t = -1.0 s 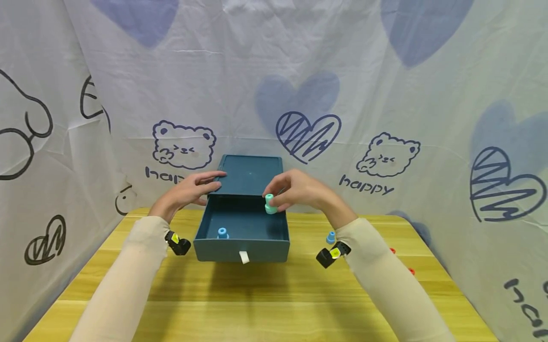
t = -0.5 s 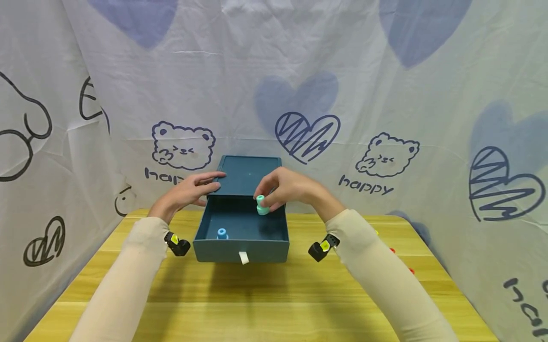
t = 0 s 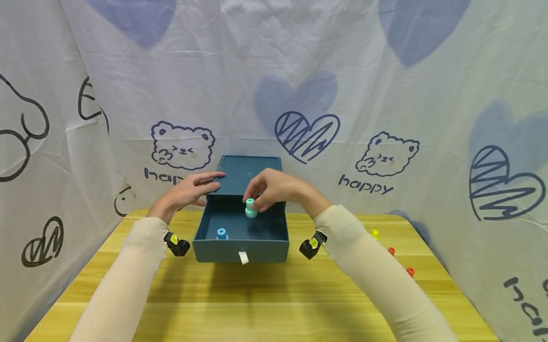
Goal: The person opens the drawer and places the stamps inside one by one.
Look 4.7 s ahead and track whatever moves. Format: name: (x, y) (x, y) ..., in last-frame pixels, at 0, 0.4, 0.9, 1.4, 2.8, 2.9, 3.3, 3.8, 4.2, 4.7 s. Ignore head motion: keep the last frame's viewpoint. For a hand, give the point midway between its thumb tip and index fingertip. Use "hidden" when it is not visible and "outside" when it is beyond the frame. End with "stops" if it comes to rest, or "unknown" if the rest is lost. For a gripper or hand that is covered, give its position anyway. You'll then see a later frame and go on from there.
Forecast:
mint green stamp: (251, 208) (243, 210) (234, 224) stops
right hand: (247, 205) (240, 207) (243, 203) (261, 197) (320, 208) (324, 211) (333, 220) (339, 230) (345, 233) (348, 237)

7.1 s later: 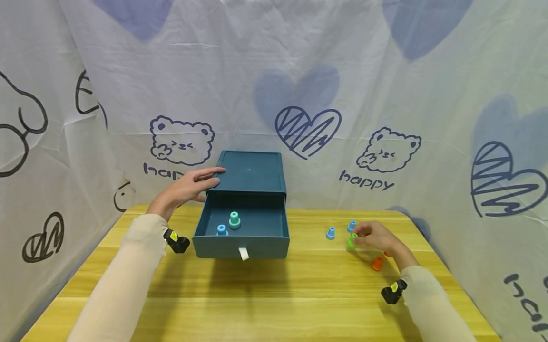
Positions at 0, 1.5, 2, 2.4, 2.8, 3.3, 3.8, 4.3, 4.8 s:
lime green stamp: (352, 241) (332, 226) (323, 217) (312, 208) (302, 201) (290, 200) (276, 204) (268, 207) (260, 213)
right hand: (346, 236) (326, 222) (318, 214) (308, 205) (298, 200) (286, 197) (274, 201) (264, 204) (258, 209)

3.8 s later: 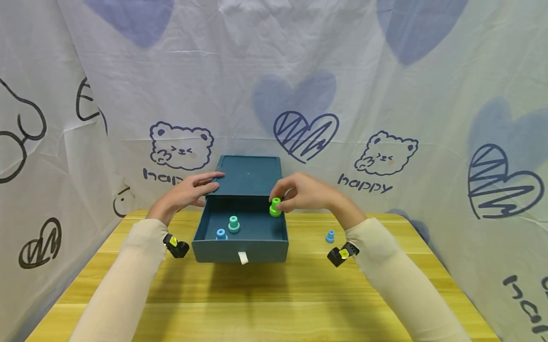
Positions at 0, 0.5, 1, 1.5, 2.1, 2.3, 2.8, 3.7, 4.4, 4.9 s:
lime green stamp: (275, 207) (267, 210) (260, 217) (258, 223) stops
right hand: (273, 205) (263, 208) (257, 213) (259, 211) (266, 206) (268, 207) (266, 227) (248, 260) (242, 254) (245, 247)

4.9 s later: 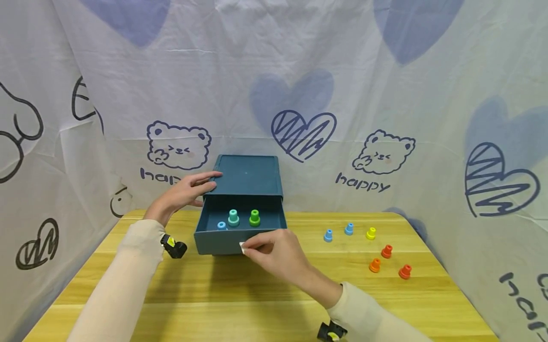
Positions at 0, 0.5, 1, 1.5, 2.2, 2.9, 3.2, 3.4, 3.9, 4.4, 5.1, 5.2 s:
teal drawer with white tab: (241, 227) (242, 223) (242, 219) (242, 216) (242, 213) (242, 207) stops
right hand: (242, 247) (244, 242) (242, 236) (243, 232) (243, 223) (244, 214) (244, 211) (244, 211) (245, 212) (246, 222) (243, 229) (243, 229)

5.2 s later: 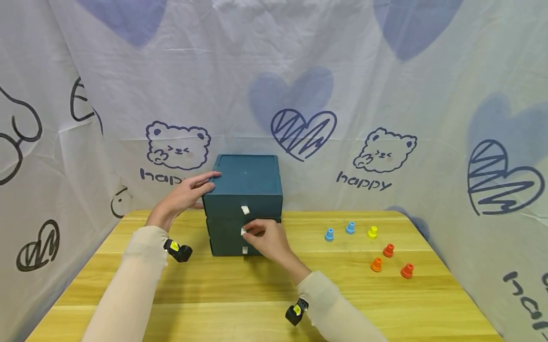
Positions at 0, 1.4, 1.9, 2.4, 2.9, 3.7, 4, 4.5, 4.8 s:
teal drawer with white tab: (241, 230) (242, 232) (242, 233) (242, 235) (241, 237) (242, 239) stops
right hand: (243, 229) (242, 234) (242, 240) (241, 245) (240, 250) (240, 255) (241, 255) (243, 258) (243, 261)

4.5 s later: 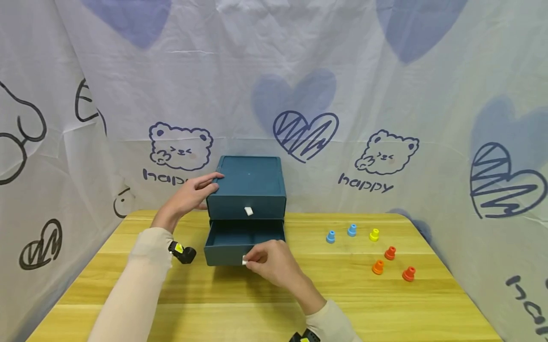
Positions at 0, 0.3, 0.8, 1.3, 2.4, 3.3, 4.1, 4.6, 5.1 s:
right hand: (245, 259) (244, 261) (246, 272) (248, 273) (317, 255) (349, 251) (369, 253) (370, 259) (367, 260)

